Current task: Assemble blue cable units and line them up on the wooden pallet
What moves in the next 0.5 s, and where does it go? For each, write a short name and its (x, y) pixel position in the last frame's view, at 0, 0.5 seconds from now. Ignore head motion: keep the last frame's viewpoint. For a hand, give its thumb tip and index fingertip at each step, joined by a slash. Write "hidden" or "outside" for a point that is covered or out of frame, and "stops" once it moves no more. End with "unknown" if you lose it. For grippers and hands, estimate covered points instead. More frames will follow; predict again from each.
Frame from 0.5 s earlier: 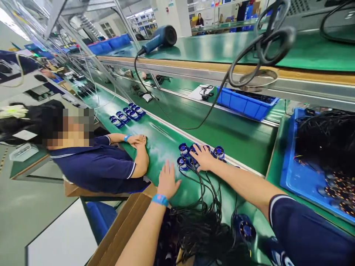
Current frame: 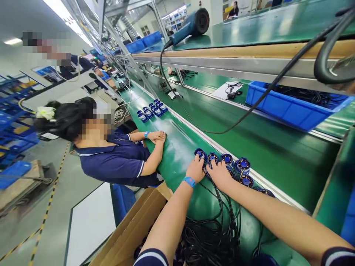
pair of blue cable units: (199, 157) (192, 162)
left hand: (204, 168)/(203, 161) (196, 170)/(195, 168)
right hand: (213, 171)/(208, 166) (204, 180)/(205, 171)

